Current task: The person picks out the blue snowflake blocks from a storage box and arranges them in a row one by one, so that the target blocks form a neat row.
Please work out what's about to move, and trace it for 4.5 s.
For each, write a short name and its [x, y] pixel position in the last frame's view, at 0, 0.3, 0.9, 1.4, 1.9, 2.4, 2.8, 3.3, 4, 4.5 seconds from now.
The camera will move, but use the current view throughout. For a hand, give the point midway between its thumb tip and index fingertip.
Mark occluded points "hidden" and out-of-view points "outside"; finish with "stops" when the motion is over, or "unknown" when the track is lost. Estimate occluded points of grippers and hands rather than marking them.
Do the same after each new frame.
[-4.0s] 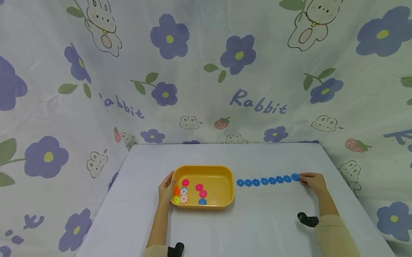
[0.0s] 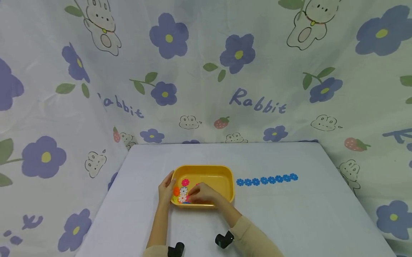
yellow snowflake block: [176, 199] [177, 197] [178, 198] [191, 183] [195, 180] [194, 179] [190, 179] hidden hidden hidden
pink snowflake block: [185, 182] [185, 182] [185, 182] [185, 182] [185, 182] [185, 182] [183, 183] [177, 184] [179, 188] [186, 179]
pink snowflake block: [199, 186] [199, 186] [199, 186] [199, 186] [199, 186] [199, 186] [189, 190] hidden hidden [181, 194]
pink snowflake block: [189, 198] [187, 199] [183, 200] [180, 200] [180, 200] [180, 200] [180, 200] hidden hidden hidden
right hand: [184, 200] [174, 202] [175, 203] [188, 184] [193, 181] [197, 180] [187, 182] [175, 183] [174, 187] [183, 178]

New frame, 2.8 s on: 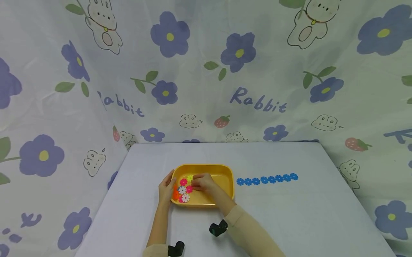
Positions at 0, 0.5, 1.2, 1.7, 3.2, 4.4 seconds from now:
pink snowflake block: [189, 189] hidden hidden [181, 192] stops
right hand: [187, 181] [175, 182] [174, 185] [183, 177] [174, 202] [180, 180]

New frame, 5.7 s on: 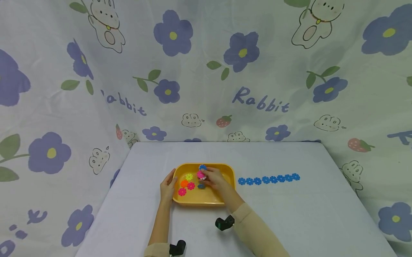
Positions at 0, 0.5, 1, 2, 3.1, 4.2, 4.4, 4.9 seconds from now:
blue snowflake block: [203, 168] [204, 167] [205, 167] [206, 167] [209, 164] [211, 164] [211, 163] [232, 159]
pink snowflake block: [201, 174] [202, 173] [204, 174] [206, 173] [208, 171] [209, 179] stops
white snowflake block: hidden hidden [203, 168] [205, 167] [189, 185] stops
right hand: [197, 171] [200, 170] [200, 170] [202, 168] [205, 167] [208, 165] [211, 163] [233, 158]

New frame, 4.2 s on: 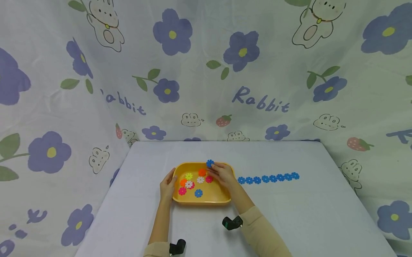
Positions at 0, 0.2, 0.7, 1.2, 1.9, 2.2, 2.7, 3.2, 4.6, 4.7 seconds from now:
blue snowflake block: [210, 163] [211, 162] [232, 159] [273, 161] [309, 172] [308, 174] [304, 174] stops
right hand: [208, 165] [211, 162] [233, 157] [274, 160] [311, 174] [312, 177] [308, 176] [308, 177] [299, 184] [293, 183]

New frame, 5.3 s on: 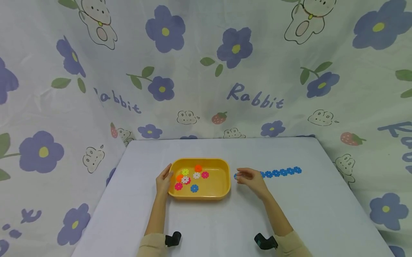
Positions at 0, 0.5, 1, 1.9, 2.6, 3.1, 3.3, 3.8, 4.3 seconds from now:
blue snowflake block: [194, 188] [194, 188] [191, 192] [184, 192] [203, 169] [233, 159] [253, 158] [299, 162] [311, 169]
right hand: [234, 176] [196, 179] [186, 190] [180, 192] [201, 168] [234, 158] [254, 157] [302, 162] [315, 172]

